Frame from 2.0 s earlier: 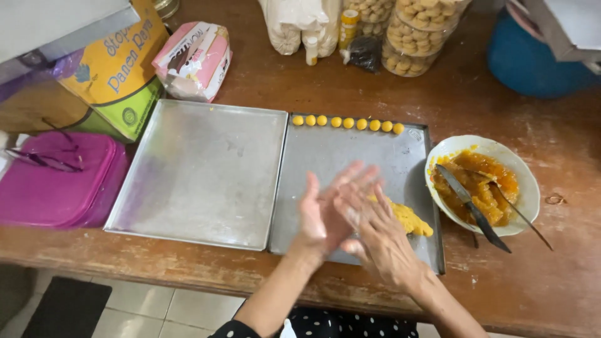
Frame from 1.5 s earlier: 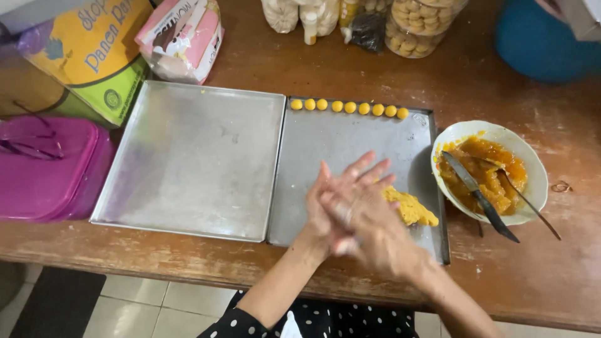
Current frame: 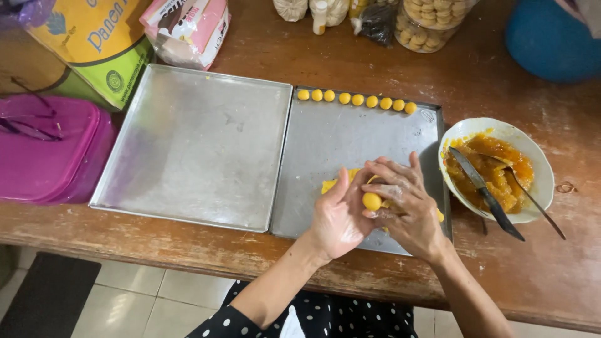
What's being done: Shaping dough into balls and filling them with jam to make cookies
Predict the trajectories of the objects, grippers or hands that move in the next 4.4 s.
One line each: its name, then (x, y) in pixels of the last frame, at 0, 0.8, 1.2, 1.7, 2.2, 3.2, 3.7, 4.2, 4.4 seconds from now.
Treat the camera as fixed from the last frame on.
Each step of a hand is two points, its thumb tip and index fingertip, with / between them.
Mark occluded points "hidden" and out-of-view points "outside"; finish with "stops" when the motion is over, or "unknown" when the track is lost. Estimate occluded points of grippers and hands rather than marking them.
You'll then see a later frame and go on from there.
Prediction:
small yellow dough ball: (372, 201) (359, 203) (365, 202) (372, 200) (439, 127) (428, 114) (424, 109) stops
left hand: (343, 167)/(387, 162) (339, 164)/(381, 163) (333, 160)/(378, 154) (348, 167)/(390, 167) (362, 177)/(382, 169) (331, 174)/(346, 164) (324, 170)/(339, 158) (339, 173)/(348, 159) (345, 174)/(352, 158)
right hand: (360, 215)/(363, 188) (345, 232)/(354, 185) (363, 274)/(333, 220) (368, 211)/(370, 186) (427, 138)/(432, 120) (450, 112)/(422, 94) (432, 133)/(424, 129) (370, 204)/(369, 193) (368, 200)/(371, 193)

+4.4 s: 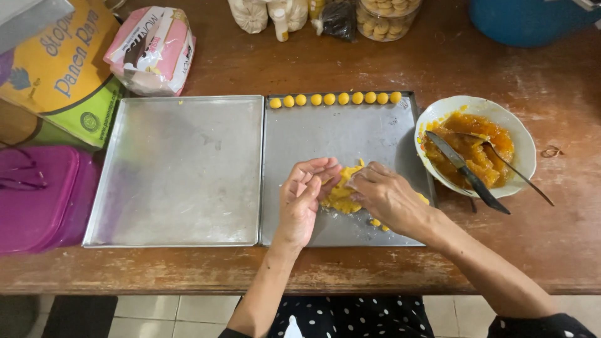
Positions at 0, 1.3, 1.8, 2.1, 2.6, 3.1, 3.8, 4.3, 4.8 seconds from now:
small yellow dough ball: hidden (357, 173) (361, 171) (359, 179) (332, 175) (359, 179) (354, 172) (384, 185) (376, 188)
black-handled knife: (466, 171) (466, 171) (466, 171) (466, 171) (466, 171) (466, 171) (466, 171) (479, 173) (490, 157)
left hand: (318, 178)/(325, 160) (359, 172)/(364, 149) (366, 171)/(371, 160) (373, 186)/(361, 151) (343, 174)/(345, 163) (368, 183)/(369, 163) (354, 171)/(361, 160) (392, 190)/(399, 176) (384, 188)/(387, 182)
right hand: (351, 198)/(353, 190) (361, 178)/(359, 172) (369, 181)/(368, 164) (370, 182)/(370, 174) (364, 186)/(366, 179) (373, 182)/(372, 177) (400, 177)/(403, 167) (510, 199)/(485, 174) (500, 168)/(498, 152)

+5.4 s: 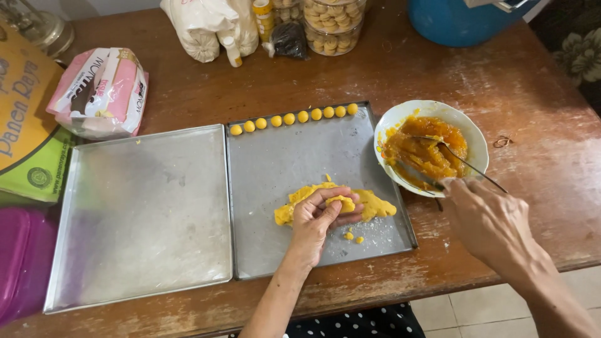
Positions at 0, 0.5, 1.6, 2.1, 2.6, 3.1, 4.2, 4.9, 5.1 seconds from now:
small yellow dough ball: (341, 203) (342, 200) (342, 183) (335, 179) (338, 188) (337, 199) (326, 202) (327, 209) (328, 208)
black-handled knife: (440, 187) (438, 188) (416, 198) (403, 196) (413, 178) (405, 182) stops
left hand: (343, 202)/(351, 193) (342, 200)/(345, 182) (330, 188)/(337, 169) (325, 185)/(334, 168) (334, 195)/(339, 176) (332, 198)/(337, 180) (324, 205)/(325, 187) (323, 206)/(331, 192) (328, 213)/(336, 193)
right hand: (447, 196)/(451, 191) (446, 203)/(445, 185) (430, 213)/(423, 195) (425, 210)/(413, 201) (417, 190)/(414, 168) (341, 210)/(340, 189) (331, 214)/(326, 199) (333, 225)/(323, 200) (332, 221)/(328, 206)

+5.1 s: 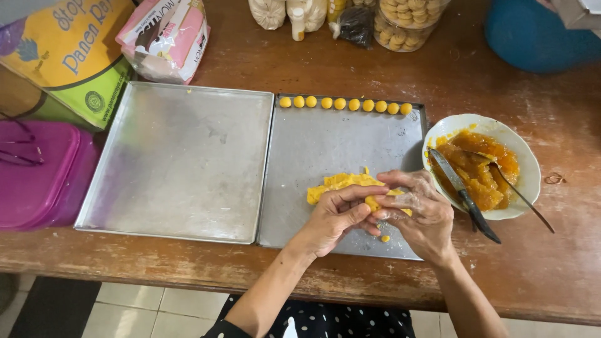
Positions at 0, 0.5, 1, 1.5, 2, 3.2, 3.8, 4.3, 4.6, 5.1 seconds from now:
small yellow dough ball: (373, 202) (375, 205) (377, 205) (357, 201) (337, 197) hidden (345, 204) (356, 210) (341, 211) (315, 212)
left hand: (372, 206)/(383, 189) (372, 208)/(383, 193) (372, 202)/(383, 191) (317, 158)/(364, 145) (293, 150)/(348, 139) (314, 155)/(366, 149) (321, 164)/(367, 159) (341, 191)/(370, 200) (304, 170)/(349, 159) (295, 163)/(331, 154)
right hand: (374, 215)/(375, 199) (373, 219)/(370, 199) (373, 216)/(370, 198) (340, 289)/(313, 228) (345, 243)/(335, 190) (344, 271)/(312, 210) (353, 220)/(340, 187) (342, 225)/(349, 194) (325, 289)/(305, 229) (336, 265)/(314, 223)

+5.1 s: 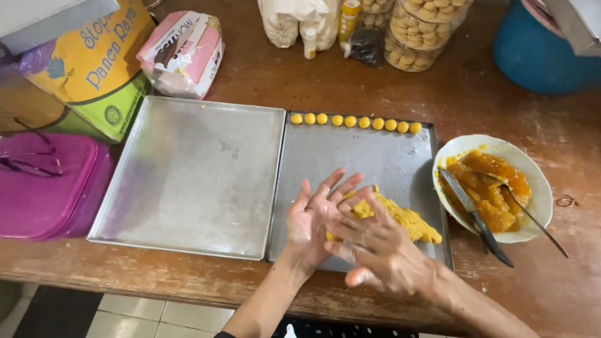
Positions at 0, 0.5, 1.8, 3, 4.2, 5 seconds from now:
small yellow dough ball: (332, 234) (346, 199) (427, 138) stops
small piece of yellow dough: hidden hidden hidden hidden (382, 201) (400, 201)
left hand: (308, 180)/(343, 172) (338, 190)/(357, 188) (330, 191)/(346, 183) (291, 188)/(324, 172) (371, 199)/(374, 183) (397, 201)/(406, 185)
right hand: (348, 285)/(327, 242) (340, 216)/(341, 185) (443, 132)/(425, 136) (348, 229)/(349, 215) (378, 225)/(378, 192) (396, 212)/(396, 205)

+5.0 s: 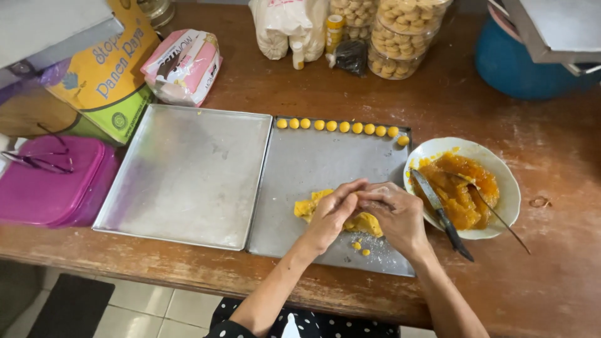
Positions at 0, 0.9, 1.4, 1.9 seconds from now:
small piece of yellow dough: (360, 194) (340, 189) stops
left hand: (356, 194)/(367, 180) (344, 190)/(350, 174) (345, 195)/(355, 176) (345, 196)/(349, 172)
right hand: (356, 204)/(355, 197) (341, 201)/(347, 186) (348, 195)/(346, 186) (348, 199)/(349, 190)

